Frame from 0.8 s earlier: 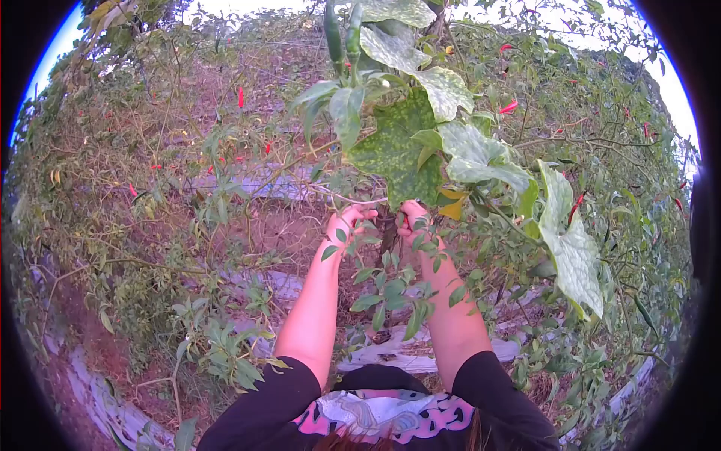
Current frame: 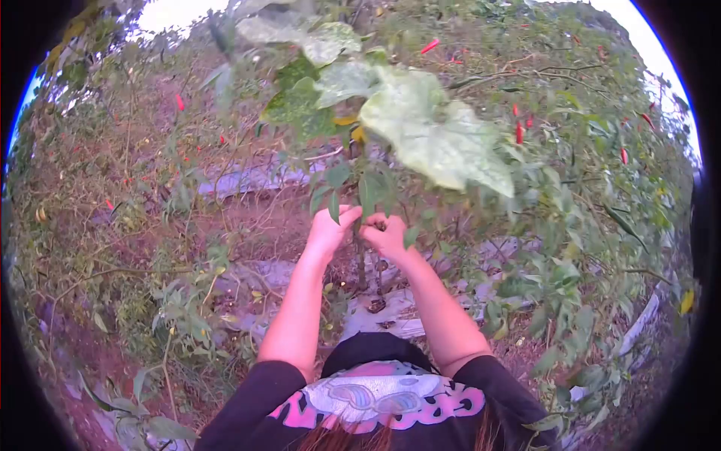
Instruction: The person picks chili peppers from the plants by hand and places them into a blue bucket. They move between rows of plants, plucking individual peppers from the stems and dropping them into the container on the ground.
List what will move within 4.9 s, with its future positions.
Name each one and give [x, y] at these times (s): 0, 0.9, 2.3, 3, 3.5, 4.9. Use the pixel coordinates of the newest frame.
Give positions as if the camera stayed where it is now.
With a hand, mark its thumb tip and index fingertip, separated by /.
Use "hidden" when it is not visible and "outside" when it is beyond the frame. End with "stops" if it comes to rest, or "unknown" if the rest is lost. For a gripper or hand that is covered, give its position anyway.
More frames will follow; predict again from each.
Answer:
red chili pepper: hidden hidden hidden [354, 299] [319, 235] [388, 352]
red chili pepper: [180, 103] [180, 103] [180, 103] [180, 103] [301, 207] [381, 339]
left hand: [357, 209]/[355, 218] [381, 214]/[381, 209] [355, 250]/[343, 243] [208, 147]/[212, 138] [262, 213]/[266, 207] [239, 200]/[216, 181]
right hand: [361, 230]/[363, 231] [380, 233]/[380, 229] [354, 249]/[336, 249] [338, 279]/[342, 276] [301, 197]/[289, 222] [382, 331]/[372, 327]

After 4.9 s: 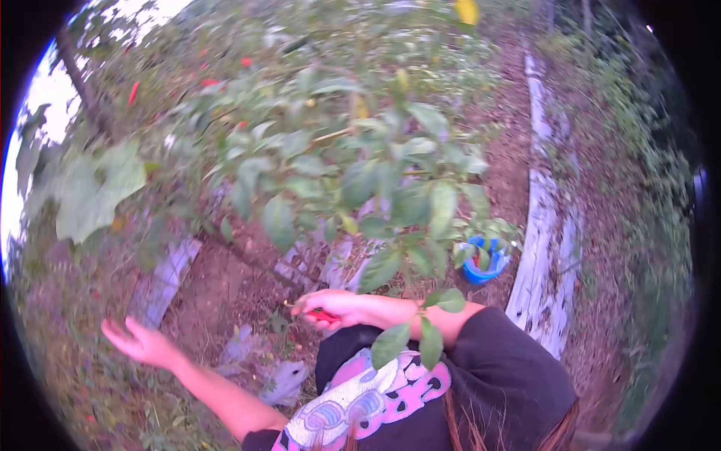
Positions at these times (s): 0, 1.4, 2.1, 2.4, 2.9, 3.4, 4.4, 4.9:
left hand: [127, 320]/[106, 322] [357, 271]/[346, 271] [383, 272]/[380, 273] [400, 284]/[400, 288] [355, 364]/[342, 370] [339, 326]/[335, 330] [405, 247]/[397, 253] [422, 291]/[423, 294]
right hand: [306, 309]/[298, 314] [506, 236]/[502, 240] [482, 152]/[480, 152] [498, 30]/[494, 28] outside outside outside outside

